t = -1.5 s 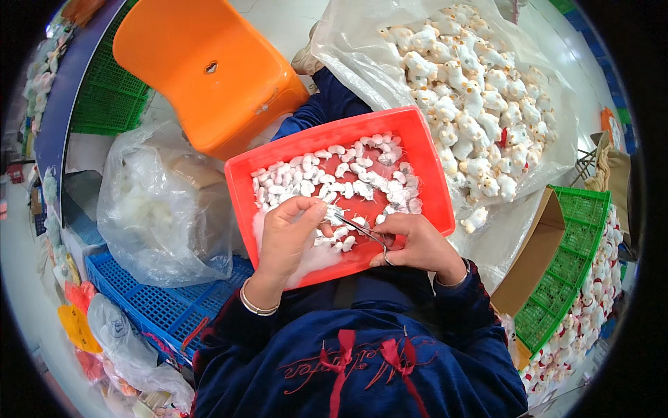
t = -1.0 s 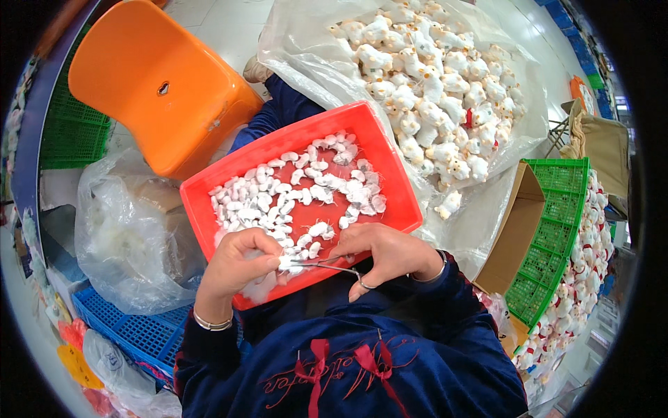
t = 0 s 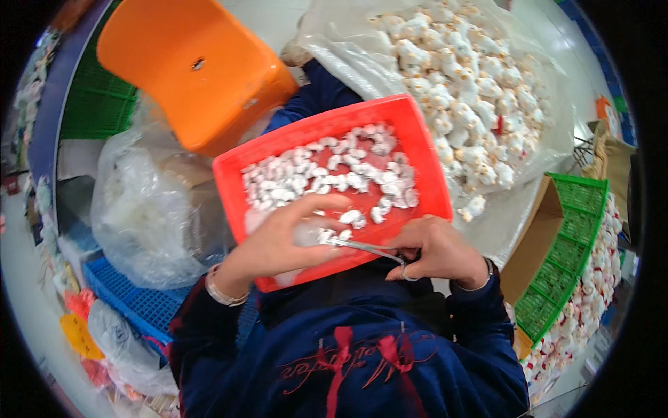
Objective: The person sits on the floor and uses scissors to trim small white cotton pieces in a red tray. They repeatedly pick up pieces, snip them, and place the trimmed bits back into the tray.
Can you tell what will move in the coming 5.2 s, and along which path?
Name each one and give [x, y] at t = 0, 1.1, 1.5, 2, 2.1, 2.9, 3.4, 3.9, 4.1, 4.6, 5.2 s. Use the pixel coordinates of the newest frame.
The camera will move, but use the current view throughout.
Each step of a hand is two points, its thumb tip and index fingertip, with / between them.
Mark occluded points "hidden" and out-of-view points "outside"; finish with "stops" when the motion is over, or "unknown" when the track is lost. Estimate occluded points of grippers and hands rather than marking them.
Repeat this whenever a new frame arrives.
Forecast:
metal scissor-style forceps: [372, 249] [387, 215] [388, 214] [376, 216] [374, 215] [372, 220] [371, 224] [377, 234] [378, 232] [382, 232] [392, 219]
small white fabric piece: hidden [318, 199] [341, 205] [335, 197] [337, 194] [342, 197] [336, 202] [337, 214] [338, 215] [350, 221] [354, 201]
left hand: [328, 243]/[334, 228] [315, 197]/[309, 214] [340, 200]/[336, 213] [334, 198]/[333, 199] [336, 199]/[334, 199] [334, 199]/[338, 200] [327, 196]/[334, 194] [328, 209]/[335, 210] [334, 203]/[341, 202] [339, 225]/[337, 220] [344, 201]/[345, 200]
right hand: [395, 276]/[397, 253] [423, 246]/[429, 228] [428, 232]/[429, 215] [405, 249]/[408, 225] [398, 247]/[403, 227] [376, 257]/[383, 236] [379, 269]/[383, 243] [386, 278]/[381, 247] [385, 270]/[391, 250] [397, 264]/[407, 251] [404, 250]/[412, 237]

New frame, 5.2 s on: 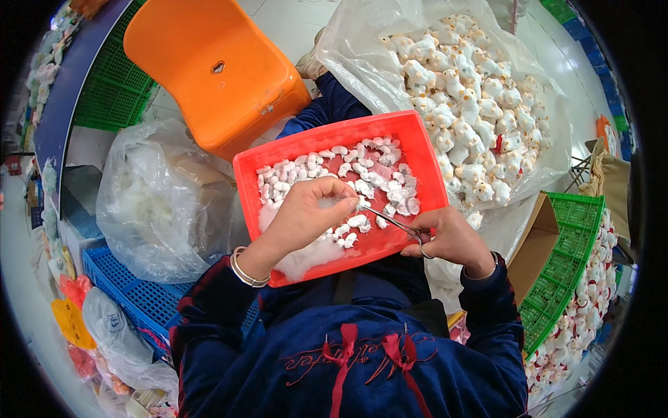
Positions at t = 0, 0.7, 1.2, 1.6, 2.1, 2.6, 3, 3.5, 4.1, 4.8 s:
metal scissor-style forceps: [396, 224] [393, 235] [392, 239] [393, 236] [388, 236] [407, 227] [403, 234] [402, 228] [403, 218] [404, 225]
small white fabric piece: [362, 204] [360, 222] [355, 228] [362, 224] [354, 227] [370, 213] [371, 224] [367, 222] [368, 188] [369, 204]
left hand: [354, 202]/[354, 202] [354, 218]/[354, 219] [348, 224]/[353, 221] [359, 225]/[358, 225] [348, 231]/[346, 226] [348, 216]/[360, 204] [365, 224]/[367, 223] [359, 223]/[361, 222] [363, 199]/[359, 195] [356, 210]/[359, 205]
right hand: [406, 253]/[413, 241] [400, 270]/[404, 245] [400, 272]/[402, 250] [399, 266]/[409, 252] [401, 261]/[412, 248] [421, 257]/[432, 243] [421, 263]/[427, 249] [424, 247]/[431, 236] [403, 253]/[417, 250] [410, 255]/[428, 252]

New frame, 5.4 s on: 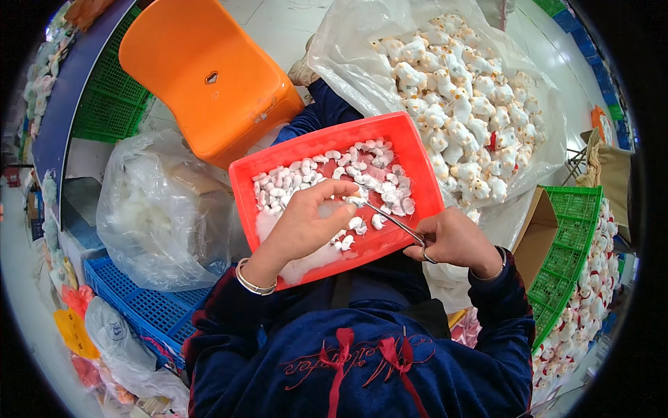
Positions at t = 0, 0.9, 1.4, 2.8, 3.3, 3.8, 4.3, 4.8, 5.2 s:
metal scissor-style forceps: [396, 222] [408, 223] [416, 224] [394, 205] [388, 215] [394, 220] [384, 213] [395, 216] [383, 213]
small white fabric piece: [357, 199] [364, 202] [370, 203] [327, 178] [343, 195] [355, 203] [341, 198] [352, 203] [336, 196]
tuft of white cotton stuffing: hidden hidden hidden [360, 196] [356, 211] [364, 222] [361, 213] [367, 213] [355, 198]
left hand: [353, 209]/[357, 200] [344, 207]/[356, 199] [334, 206]/[345, 188] [326, 181]/[328, 172] [341, 205]/[344, 200] [348, 213]/[359, 204] [343, 202]/[343, 199] [352, 208]/[354, 205] [336, 197]/[338, 196]
right hand: [410, 253]/[423, 246] [424, 255]/[436, 248] [431, 253]/[443, 246] [409, 235]/[410, 213] [410, 237]/[404, 216] [410, 252]/[406, 226] [413, 244]/[411, 199] [415, 238]/[408, 217] [417, 235]/[411, 198]

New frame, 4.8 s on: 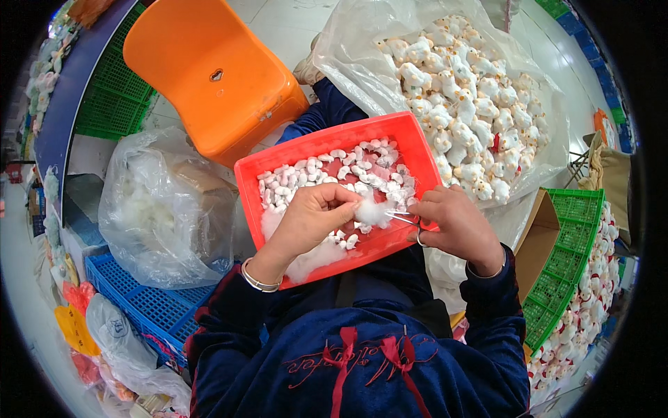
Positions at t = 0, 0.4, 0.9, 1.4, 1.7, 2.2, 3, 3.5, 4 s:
metal scissor-style forceps: [400, 216] [388, 213] [392, 213] [391, 206] [385, 213] [388, 210] [392, 215] [376, 211] [380, 207]
small white fabric piece: [357, 203] [341, 195] [346, 196] [348, 192] [350, 200] [351, 198] [348, 200] [338, 192] [334, 195]
tuft of white cotton stuffing: [372, 213] [360, 198] [364, 198] [360, 196] [359, 203] [359, 201] [357, 207] [347, 194] [343, 196]
left hand: [357, 208]/[359, 204] [342, 197]/[344, 196] [347, 201]/[348, 199] [346, 200]/[348, 194] [349, 201]/[350, 200] [347, 201]/[350, 199] [346, 205]/[349, 199] [334, 190]/[337, 195] [333, 197]/[336, 193]
right hand: [419, 239]/[412, 217] [422, 235]/[416, 199] [421, 238]/[414, 210] [421, 237]/[416, 211] [415, 238]/[409, 212] [416, 235]/[410, 212] [414, 241]/[410, 217] [410, 233]/[404, 193] [409, 234]/[405, 199]

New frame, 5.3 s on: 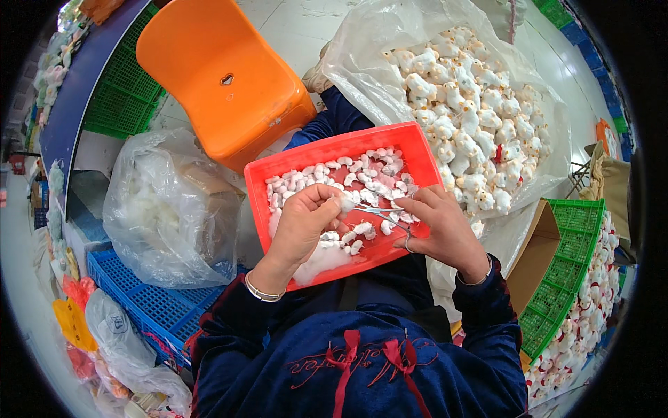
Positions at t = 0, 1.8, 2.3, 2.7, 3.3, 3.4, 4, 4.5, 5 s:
metal scissor-style forceps: [380, 213] [363, 201] [371, 208] [369, 207] [377, 214] [379, 219] [378, 216] [395, 182] [387, 181]
small white fabric piece: [342, 203] [333, 176] [343, 194] [340, 193] [347, 201] [349, 209] [349, 206] [356, 211] [361, 208]
left hand: [338, 200]/[342, 198] [335, 185]/[333, 182] [338, 195]/[344, 186] [333, 189]/[339, 186] [342, 200]/[348, 198] [346, 207]/[351, 205] [343, 207]/[348, 203] [345, 204]/[350, 201] [356, 215]/[359, 207]
right hand: [402, 241]/[397, 206] [373, 243]/[380, 216] [395, 238]/[394, 209] [398, 238]/[397, 201] [404, 244]/[401, 220] [407, 246]/[402, 223] [404, 246]/[401, 222] [374, 220]/[380, 209] [366, 213]/[368, 204]

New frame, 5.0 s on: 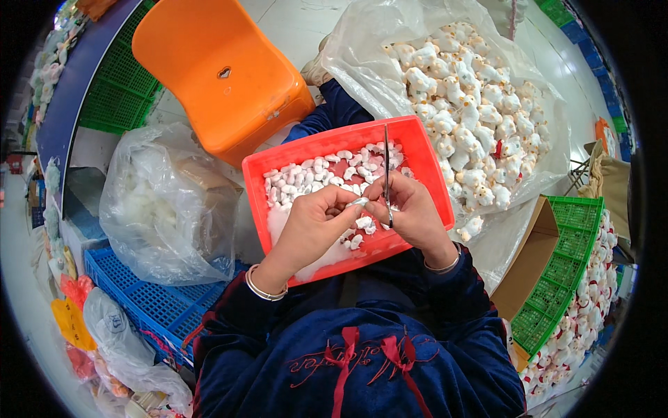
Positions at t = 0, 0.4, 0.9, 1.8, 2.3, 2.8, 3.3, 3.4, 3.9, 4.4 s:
metal scissor-style forceps: [387, 176] [400, 169] [430, 161] [404, 172] [379, 197] [379, 211] [380, 219] [380, 222] [385, 234] [386, 236]
small white fabric piece: hidden hidden [365, 223] [378, 203] [352, 198] [352, 199] [351, 204] [350, 208] [353, 224] [351, 225]
left hand: [356, 209]/[359, 202] [360, 211]/[366, 213] [359, 225]/[354, 218] [371, 211]/[371, 205] [341, 192]/[347, 194] [342, 194]/[347, 195] [340, 199]/[347, 195] [339, 203]/[347, 201] [343, 219]/[348, 214] [343, 221]/[345, 220]
right hand: [366, 207]/[369, 199] [371, 215]/[374, 202] [416, 201]/[415, 188] [381, 208]/[383, 201] [394, 224]/[396, 201] [399, 243]/[399, 215] [396, 258]/[394, 226] [397, 261]/[393, 227] [402, 275]/[391, 236] [403, 275]/[391, 239]

